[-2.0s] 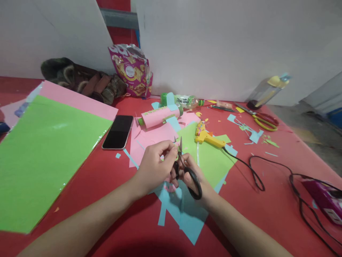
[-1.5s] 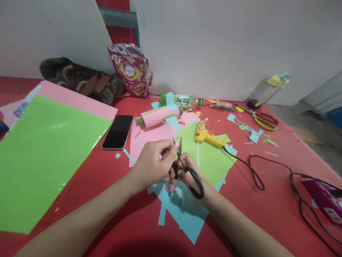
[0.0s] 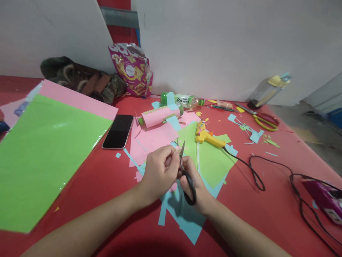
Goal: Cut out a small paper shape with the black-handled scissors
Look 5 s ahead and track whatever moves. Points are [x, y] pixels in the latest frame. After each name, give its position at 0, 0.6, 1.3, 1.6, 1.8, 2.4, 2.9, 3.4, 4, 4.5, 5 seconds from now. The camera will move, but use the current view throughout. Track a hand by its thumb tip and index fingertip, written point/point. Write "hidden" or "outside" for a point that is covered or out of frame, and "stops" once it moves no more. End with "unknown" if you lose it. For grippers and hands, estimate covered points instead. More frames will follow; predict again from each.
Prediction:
black-handled scissors: [182, 169] [182, 169] [184, 170] [185, 168] [185, 168] [185, 173] [184, 176] [185, 176] stops
small green paper shape: [178, 151] [179, 152] [179, 152] [179, 152] [179, 152] [181, 156] [182, 157] [183, 158] stops
left hand: [175, 152]/[172, 166] [174, 153]/[172, 167] [176, 153]/[174, 167] [177, 153]/[174, 167] [176, 154]/[174, 167] [177, 157]/[176, 171] [179, 157]/[176, 173] [179, 159]/[177, 174] [179, 160]/[179, 175] stops
right hand: [184, 176]/[180, 172] [183, 178]/[179, 172] [188, 177]/[178, 170] [190, 174]/[179, 170] [189, 174]/[180, 171] [188, 182]/[181, 170] [185, 182]/[179, 176] [185, 183]/[177, 172] [186, 186]/[177, 171] [185, 186]/[178, 172] [188, 185]/[178, 173]

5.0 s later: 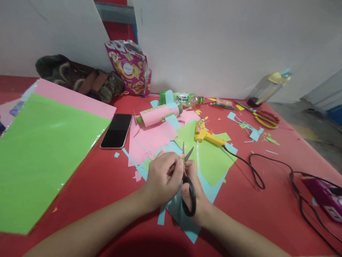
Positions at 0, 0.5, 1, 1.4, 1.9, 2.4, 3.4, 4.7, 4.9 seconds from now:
black-handled scissors: [185, 178] [185, 177] [184, 176] [183, 172] [190, 161] [189, 158] [195, 153] [179, 168] [179, 168]
small green paper shape: [183, 158] [183, 159] [182, 157] [181, 154] [179, 149] [178, 167] [181, 161] [170, 141] [172, 144]
left hand: [179, 159]/[178, 176] [178, 159]/[178, 175] [178, 158]/[175, 174] [179, 155]/[174, 169] [178, 150]/[169, 161] [176, 171]/[164, 175] [181, 160]/[175, 169] [169, 140]/[160, 149] [171, 145]/[163, 154]
right hand: [186, 185]/[177, 172] [184, 185]/[178, 172] [183, 184]/[177, 174] [179, 177]/[180, 177] [183, 166]/[190, 164] [174, 175]/[189, 159] [181, 162]/[197, 153] [179, 175]/[182, 167] [180, 176]/[182, 167]

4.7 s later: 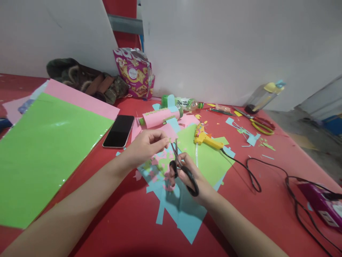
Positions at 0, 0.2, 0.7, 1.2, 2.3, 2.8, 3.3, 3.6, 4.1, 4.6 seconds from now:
small green paper shape: [172, 141] [173, 144] [175, 146] [174, 147] [174, 147] [172, 148] stops
left hand: [170, 140]/[162, 148] [173, 145]/[164, 153] [173, 147]/[167, 155] [173, 147]/[167, 155] [173, 148]/[166, 156] [172, 148]/[165, 157] [170, 149]/[163, 157] stops

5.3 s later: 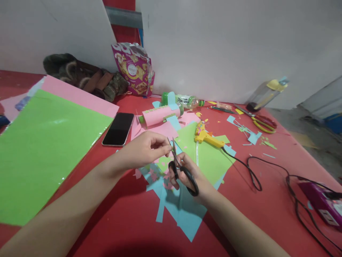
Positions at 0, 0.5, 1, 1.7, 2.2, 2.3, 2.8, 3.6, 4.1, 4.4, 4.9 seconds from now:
left hand: [173, 149]/[165, 159] [173, 148]/[166, 157] [175, 149]/[169, 157] [177, 147]/[170, 156] [180, 149]/[175, 159] [180, 149]/[176, 158] [179, 147]/[176, 159] [179, 150]/[175, 162] [176, 152]/[173, 163] stops
right hand: [181, 174]/[180, 166] [181, 173]/[181, 166] [182, 173]/[182, 166] [188, 173]/[182, 165] [188, 172]/[183, 165] [188, 171]/[183, 165] [187, 169]/[182, 165] [185, 169]/[180, 166] [183, 169]/[180, 168] [184, 169]/[180, 168] [181, 169]/[178, 168]

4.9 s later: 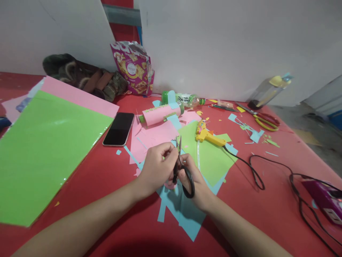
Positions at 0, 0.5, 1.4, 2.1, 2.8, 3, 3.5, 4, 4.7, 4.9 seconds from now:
black-handled scissors: [180, 166] [179, 166] [193, 152] [194, 150] [187, 161] [188, 159] [187, 158] [190, 152] [187, 155] [187, 155]
small green paper shape: [178, 149] [178, 149] [169, 142] [167, 153] [173, 167] [174, 166] [172, 161] hidden hidden hidden
left hand: [176, 151]/[173, 163] [177, 150]/[173, 161] [169, 141]/[168, 149] [169, 154]/[165, 159] [171, 168]/[169, 175] [172, 168]/[169, 174] [170, 163]/[170, 169] [167, 154]/[165, 158] [153, 168]/[151, 175] [156, 173]/[151, 177]
right hand: [182, 169]/[179, 167] [179, 169]/[180, 168] [208, 143]/[193, 157] [183, 154]/[197, 157] [174, 165]/[187, 160] [174, 165]/[187, 159] [173, 165]/[188, 158] [180, 160]/[191, 154] [179, 163]/[188, 156] [178, 163]/[188, 156]

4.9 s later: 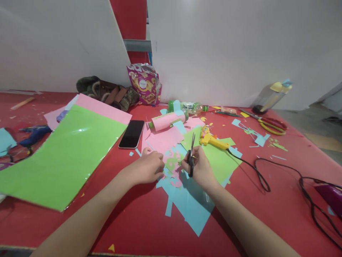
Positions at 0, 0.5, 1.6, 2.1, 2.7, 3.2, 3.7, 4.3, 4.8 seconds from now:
pink paper scrap: [175, 174] [175, 174] [175, 174] [175, 174] [175, 174] [179, 165] [175, 157] [181, 159] [182, 159]
left hand: [163, 172]/[159, 176] [170, 168]/[169, 165] [168, 169]/[169, 165] [174, 168]/[172, 163] [180, 172]/[180, 160] [180, 168]/[178, 165] [173, 158]/[173, 159] [177, 165]/[181, 165] [178, 166]/[181, 166]

